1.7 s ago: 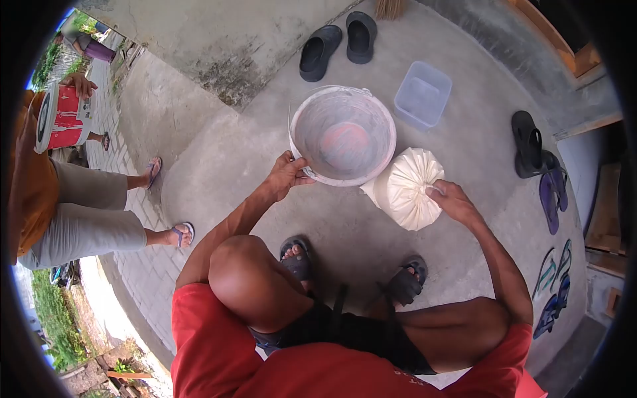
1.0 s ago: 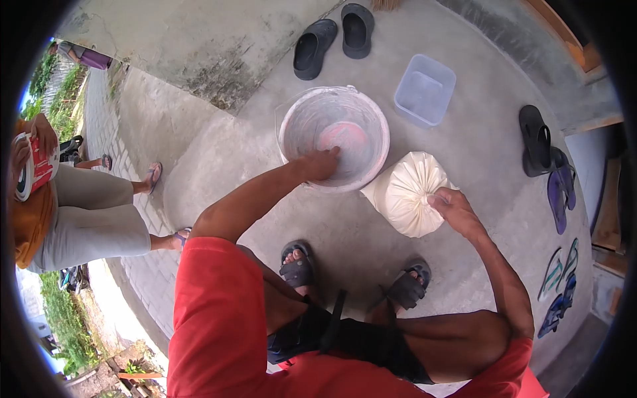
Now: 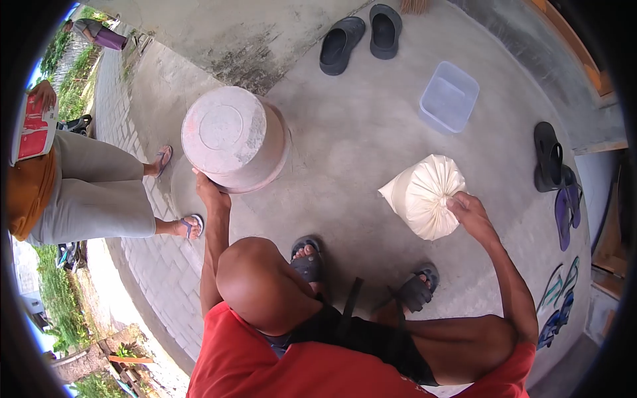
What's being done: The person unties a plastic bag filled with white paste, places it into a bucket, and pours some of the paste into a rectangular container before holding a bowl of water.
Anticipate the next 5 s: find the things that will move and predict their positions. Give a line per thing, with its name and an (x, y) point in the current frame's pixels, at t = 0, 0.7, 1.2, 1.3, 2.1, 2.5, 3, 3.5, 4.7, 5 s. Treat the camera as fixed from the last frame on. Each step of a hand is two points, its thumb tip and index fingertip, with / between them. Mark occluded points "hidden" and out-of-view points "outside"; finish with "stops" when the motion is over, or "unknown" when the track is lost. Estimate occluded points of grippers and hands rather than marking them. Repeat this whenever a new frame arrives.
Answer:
stained pinkish-grey bucket: (235, 138) (220, 156) (225, 171) (222, 169) (223, 180) stops
white bucket with red label: (35, 125) (35, 125) (35, 125) (35, 125) (342, 145) (350, 138) stops
left hand: (195, 168)/(207, 158) (206, 179)/(210, 173) (221, 190)/(227, 184) (216, 190)/(221, 184) (316, 156)/(305, 154) (356, 164)/(370, 137) (448, 218)/(446, 196) (446, 196)/(440, 184) (432, 190)/(426, 182) (416, 197)/(410, 190)
right hand: (448, 202)/(446, 203) (447, 205)/(446, 206) (448, 209)/(447, 210) (447, 207)/(446, 209) (448, 211)/(448, 219) (450, 214)/(452, 226) (454, 207)/(455, 217) (480, 203)/(479, 193) (476, 195)/(467, 198) (474, 195)/(465, 195)

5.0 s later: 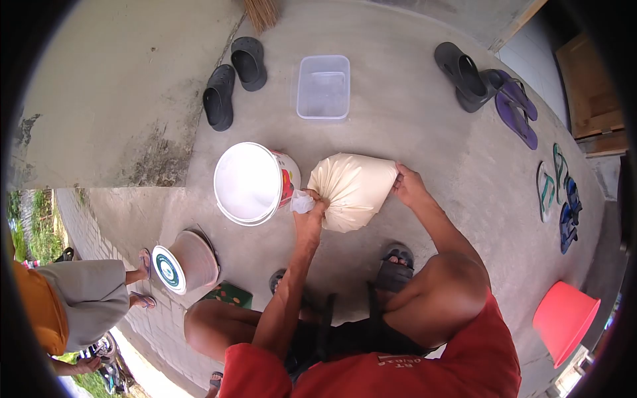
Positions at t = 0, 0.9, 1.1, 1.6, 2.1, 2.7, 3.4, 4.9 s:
plastic bag of white paste: (349, 190) (347, 199) (345, 206) (198, 202) (163, 206) (219, 185) (232, 185) (243, 180)
left hand: (326, 201)/(317, 198) (329, 212)/(319, 202) (312, 209)/(305, 193) (172, 208)/(168, 215) (149, 217)/(152, 227) (194, 200)/(199, 201) (222, 205)/(214, 202) (235, 175)/(220, 163)
right hand: (397, 160)/(390, 166) (385, 173)/(388, 179) (389, 164)/(396, 176) (197, 110)/(212, 125) (138, 116)/(153, 127) (223, 121)/(230, 129) (230, 140)/(244, 150) (251, 140)/(252, 144)

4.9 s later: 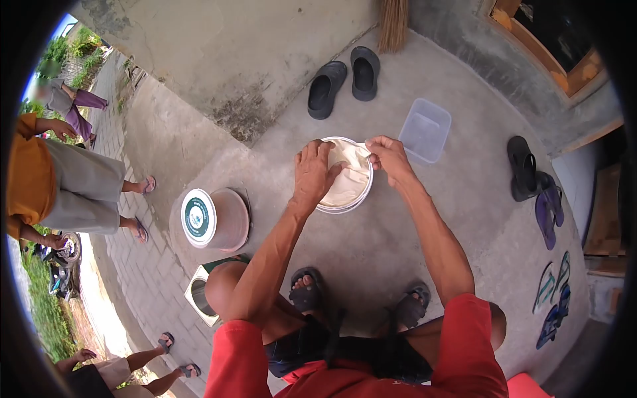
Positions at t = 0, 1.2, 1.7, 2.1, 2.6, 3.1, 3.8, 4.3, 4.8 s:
plastic bag of white paste: (345, 173) (384, 207) (401, 228) (395, 232) (398, 227) stops
left hand: (344, 165)/(335, 148) (359, 230)/(351, 227) (393, 212)/(386, 186) (380, 210)/(385, 191) (374, 208)/(384, 197) (401, 217)/(405, 195) (402, 218)/(402, 191) (400, 198)/(402, 194) (389, 194)/(399, 189)
right hand: (368, 144)/(366, 148) (400, 168)/(413, 182) (405, 197)/(414, 201) (394, 217)/(400, 218) (415, 196)/(423, 202) (417, 207)/(424, 211) (415, 198)/(419, 203) (417, 193)/(425, 189) (411, 205)/(417, 208)

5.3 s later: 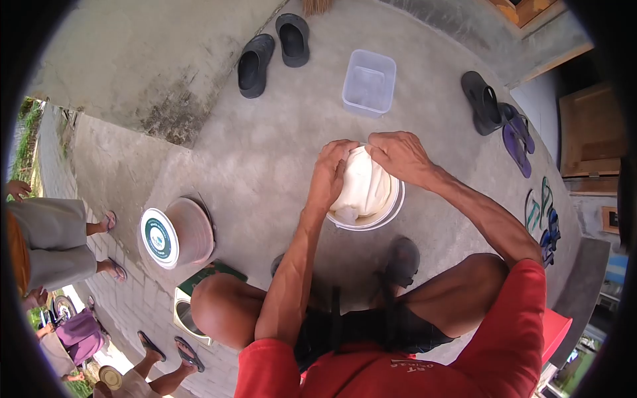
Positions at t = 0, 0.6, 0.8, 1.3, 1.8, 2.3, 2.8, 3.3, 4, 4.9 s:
left hand: (346, 155)/(356, 147) (343, 150)/(353, 143) (342, 152)/(352, 145) (344, 148)/(354, 141) (343, 152)/(353, 144) (354, 159)/(358, 151) (361, 164)/(357, 157) (364, 154)/(366, 144) (361, 160)/(362, 156) (355, 160)/(356, 156)
right hand: (374, 150)/(383, 153) (375, 151)/(381, 153) (369, 164)/(377, 167) (370, 166)/(376, 167) (370, 162)/(375, 163) (390, 142)/(379, 135) (372, 154)/(374, 148) (378, 151)/(382, 150) (373, 156)/(374, 150) (366, 164)/(370, 157)

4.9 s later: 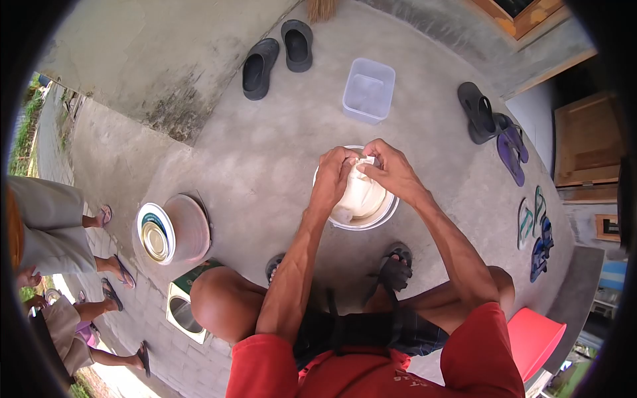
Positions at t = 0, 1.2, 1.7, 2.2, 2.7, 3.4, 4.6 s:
left hand: (353, 161)/(355, 157) (353, 151)/(354, 151) (350, 150)/(352, 150) (349, 148)/(351, 149) (348, 146)/(351, 147) (347, 145)/(350, 146) (344, 152)/(345, 151)
right hand: (364, 165)/(368, 158) (367, 165)/(370, 165) (368, 169)/(370, 169) (367, 172)/(370, 172) (367, 174)/(370, 174) (366, 175)/(369, 176) (374, 165)/(376, 166)

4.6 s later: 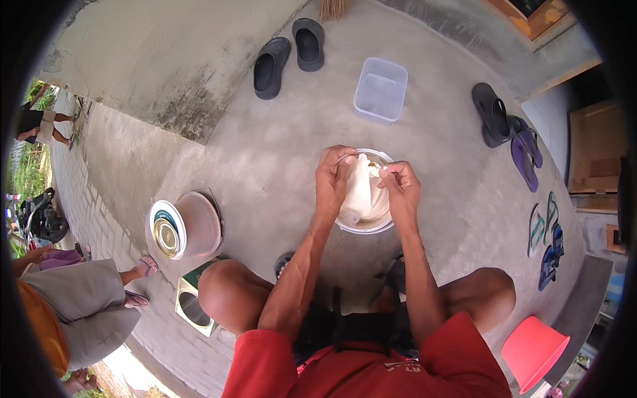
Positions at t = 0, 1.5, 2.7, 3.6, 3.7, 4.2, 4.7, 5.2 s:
plastic bag of white paste: (364, 191) (364, 189) (364, 189) (393, 198) (405, 192) (435, 162) stops
white bucket with red label: (363, 192) (365, 192) (365, 191) (396, 200) (409, 195) (436, 167) (430, 170) (431, 170)
left hand: (352, 156)/(353, 155) (336, 161)/(338, 156) (327, 175)/(331, 162) (359, 205)/(354, 192) (372, 197)/(368, 186) (412, 155)/(411, 147) (354, 113)/(337, 106) (356, 115)/(347, 116)
right hand: (382, 170)/(384, 170) (411, 197)/(403, 179) (414, 208)/(412, 185) (432, 197)/(428, 192) (443, 194)/(439, 188) (465, 174)/(463, 168) stops

